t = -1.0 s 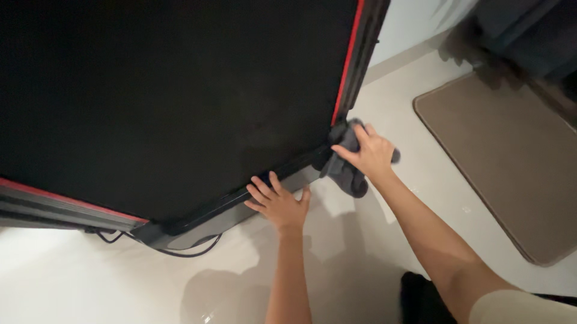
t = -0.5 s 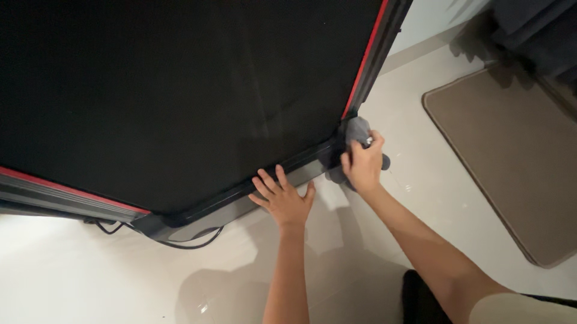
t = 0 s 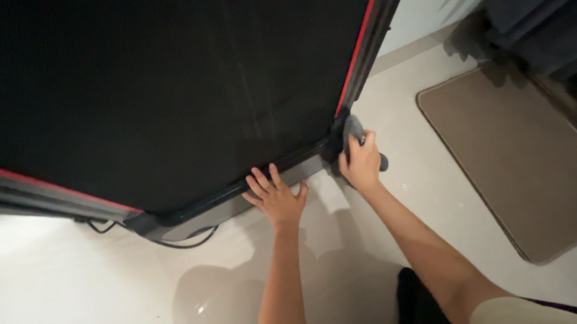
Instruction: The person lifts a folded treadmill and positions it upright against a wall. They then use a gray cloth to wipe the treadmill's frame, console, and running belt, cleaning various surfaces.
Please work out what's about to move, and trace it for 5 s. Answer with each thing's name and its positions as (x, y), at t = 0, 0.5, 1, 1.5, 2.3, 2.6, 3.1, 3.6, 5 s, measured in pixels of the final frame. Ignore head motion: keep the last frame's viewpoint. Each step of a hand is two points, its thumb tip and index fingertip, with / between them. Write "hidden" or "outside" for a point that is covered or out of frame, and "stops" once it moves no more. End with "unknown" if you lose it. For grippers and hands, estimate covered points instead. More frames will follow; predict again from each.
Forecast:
gray cloth: (355, 149) (355, 155) (353, 159) (332, 163) (321, 173) (296, 170) (270, 176) (275, 166) (322, 159)
left hand: (304, 182)/(270, 166) (304, 183)/(272, 165) (304, 183)/(273, 165) (305, 186)/(276, 165) (300, 185)/(272, 165) (297, 185)/(277, 162) (295, 197)/(265, 183) (275, 191)/(234, 157) (273, 139)/(271, 107)
right hand: (343, 155)/(347, 140) (346, 156)/(349, 142) (344, 158)/(349, 143) (323, 169)/(327, 142) (317, 164)/(312, 142) (293, 184)/(292, 161) (268, 185)/(270, 164) (289, 140)/(274, 136) (331, 141)/(327, 139)

